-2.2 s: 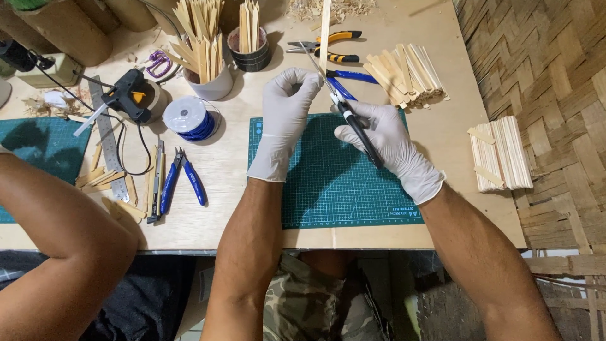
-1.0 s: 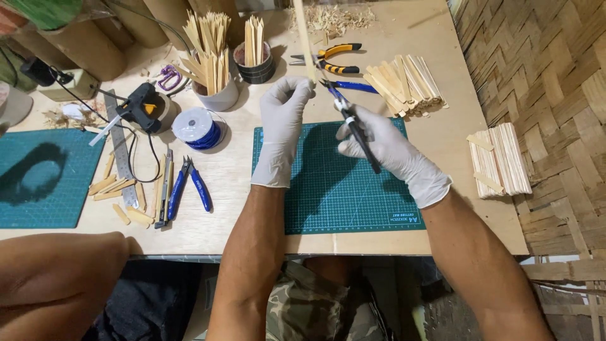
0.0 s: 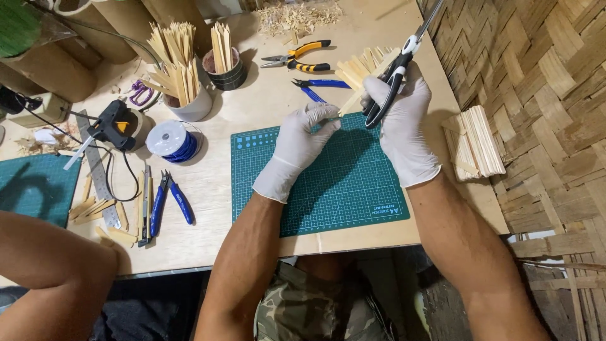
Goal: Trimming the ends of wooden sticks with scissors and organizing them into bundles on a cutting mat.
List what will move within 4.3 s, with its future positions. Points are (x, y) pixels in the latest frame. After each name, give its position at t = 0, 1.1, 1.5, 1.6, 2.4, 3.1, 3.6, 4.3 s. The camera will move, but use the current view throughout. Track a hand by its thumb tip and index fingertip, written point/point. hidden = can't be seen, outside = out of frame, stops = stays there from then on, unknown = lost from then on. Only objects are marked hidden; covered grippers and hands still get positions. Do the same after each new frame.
black and white scissors: (409, 49) (412, 49) (427, 57) (425, 61) (419, 68) (420, 69) (412, 54) (339, 90)
wooden craft stick: (366, 85) (366, 85) (368, 81) (364, 85) (358, 87) (361, 86) (366, 82) (290, 74)
left hand: (339, 124)/(339, 112) (339, 118)/(340, 109) (342, 111)/(334, 111) (339, 108)/(332, 113) (332, 105)/(324, 106) (329, 103)/(327, 106) (311, 98)/(310, 85) (312, 89)/(307, 95)
right hand: (366, 80)/(385, 73) (367, 80)/(388, 75) (369, 77)/(393, 70) (365, 80)/(390, 67) (364, 81)/(380, 78) (362, 84)/(382, 80) (371, 76)/(387, 63) (322, 115)/(333, 80)

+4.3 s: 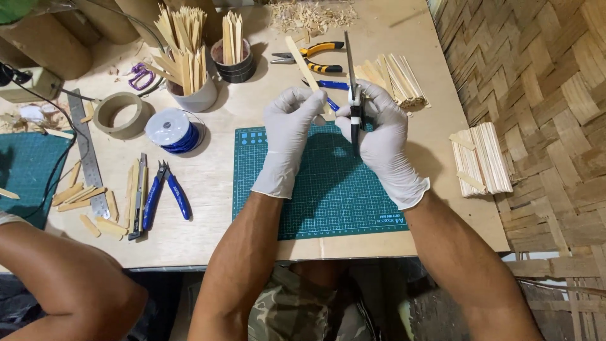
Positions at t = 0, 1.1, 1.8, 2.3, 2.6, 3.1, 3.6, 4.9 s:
black and white scissors: (354, 95) (378, 76) (342, 106) (378, 77) (392, 69) (406, 66) (377, 81) (450, 57)
wooden craft stick: (308, 74) (317, 76) (313, 74) (333, 115) (325, 115) (325, 113) (327, 115) (376, 92)
left hand: (329, 91)/(322, 97) (340, 100)/(331, 106) (337, 102)/(331, 99) (349, 113)/(346, 107) (349, 109)/(343, 109) (349, 107)/(342, 108) (348, 106)/(342, 107) (346, 107)/(341, 114)
right hand: (333, 119)/(350, 84) (346, 109)/(355, 83) (348, 114)/(344, 90) (373, 101)/(381, 78) (367, 101)/(378, 79) (365, 97)/(383, 71) (351, 106)/(375, 74) (398, 85)/(430, 57)

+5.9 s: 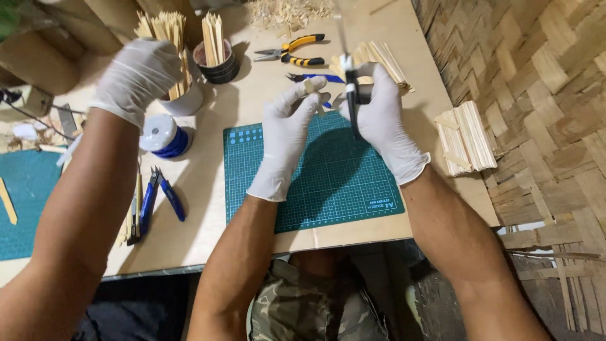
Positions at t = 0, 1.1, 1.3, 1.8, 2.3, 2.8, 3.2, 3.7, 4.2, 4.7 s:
black and white scissors: (347, 68) (364, 59) (342, 74) (351, 67) (341, 76) (327, 81) (310, 91) (307, 94) (320, 102) (326, 145)
wooden craft stick: (313, 97) (323, 104) (324, 105) (302, 97) (294, 100) (182, 48) (133, 49) hidden hidden hidden
left hand: (324, 94)/(322, 81) (307, 94)/(295, 57) (321, 110)/(322, 102) (308, 105)/(305, 100) (296, 96)/(293, 91) (166, 33)/(172, 4) (119, 27)/(118, 18) (150, 47)/(159, 43) (141, 10)/(137, 2) (331, 107)/(337, 100)
right hand: (338, 103)/(350, 68) (341, 86)/(360, 57) (338, 102)/(340, 70) (343, 93)/(349, 57) (321, 104)/(331, 91) (321, 111)/(327, 87) (315, 117)/(320, 97) (313, 120)/(316, 100) (326, 122)/(329, 110) (332, 168)/(338, 153)

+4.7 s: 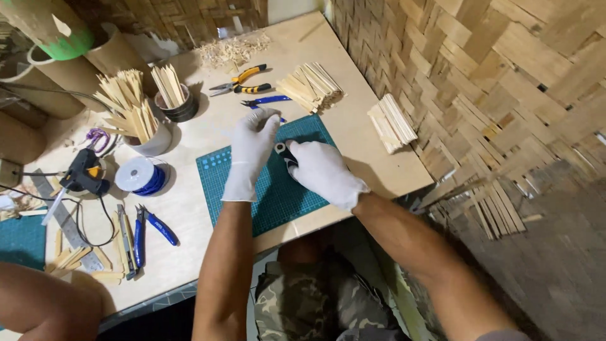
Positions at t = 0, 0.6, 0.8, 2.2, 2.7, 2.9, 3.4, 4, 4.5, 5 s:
bound bundle of wooden sticks: (392, 123) (391, 123) (362, 118) (272, 116) (284, 116) (285, 115) (271, 104) (272, 105) (273, 107) (261, 101)
left hand: (279, 118)/(282, 111) (302, 133)/(298, 116) (300, 127)/(306, 124) (268, 122)/(260, 109) (279, 129)/(274, 115) (280, 127)/(272, 115) (265, 118)/(258, 108) (265, 118)/(266, 110) (268, 119)/(268, 111) (259, 117)/(259, 112)
right hand: (292, 167)/(294, 155) (395, 142)/(399, 142) (371, 141)/(376, 146) (268, 122)/(276, 108) (281, 107)/(289, 91) (281, 107)/(290, 91) (270, 120)/(275, 112) (278, 116)/(276, 114) (284, 111)/(282, 117) (286, 109)/(278, 109)

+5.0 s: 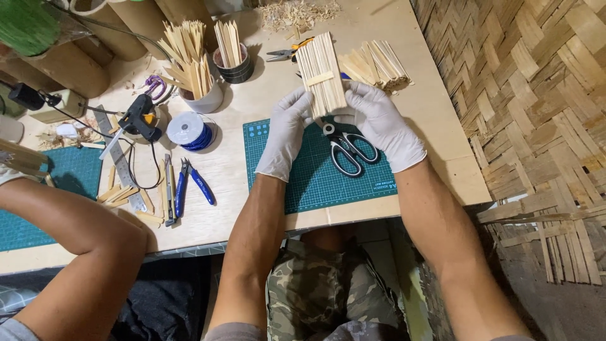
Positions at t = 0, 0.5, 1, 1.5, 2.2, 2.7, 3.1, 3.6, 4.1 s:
bound bundle of wooden sticks: (321, 75) (315, 85) (322, 71) (317, 86) (322, 98) (384, 41) (442, 82) stops
left hand: (314, 92)/(315, 86) (309, 85)/(312, 88) (324, 92)/(307, 71) (318, 91)/(313, 79) (323, 96)/(316, 90) (310, 87)/(297, 74) (301, 87)/(296, 79) (313, 104)/(314, 97) (308, 102)/(308, 96)
right hand: (346, 89)/(337, 87) (325, 106)/(325, 97) (335, 95)/(339, 83) (326, 100)/(332, 95) (322, 101)/(330, 87) (385, 79)/(392, 94) (428, 102)/(443, 115) (359, 116)/(363, 110) (359, 76)/(381, 53)

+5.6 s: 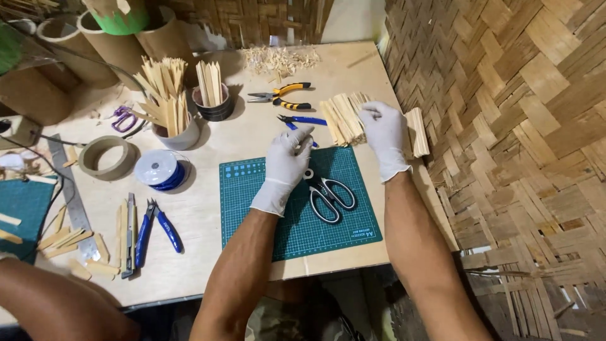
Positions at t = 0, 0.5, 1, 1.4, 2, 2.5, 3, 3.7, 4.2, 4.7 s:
wooden craft stick: hidden hidden hidden hidden hidden hidden (340, 111) (338, 103) (308, 126) (317, 118)
left hand: (309, 141)/(313, 128) (308, 137)/(312, 127) (308, 132)/(311, 129) (313, 136)/(312, 134) (304, 133)/(296, 111) (304, 132)/(302, 117) (305, 133)/(303, 118) (307, 133)/(304, 118) (288, 117)/(283, 111) (285, 121)/(274, 105)
right hand: (361, 113)/(363, 106) (379, 122)/(372, 115) (353, 124)/(358, 116) (348, 124)/(351, 119) (342, 132)/(343, 127) (345, 126)/(352, 119) (351, 126)/(350, 129) (350, 116)/(353, 105) (319, 132)/(318, 124) (341, 119)/(348, 116)

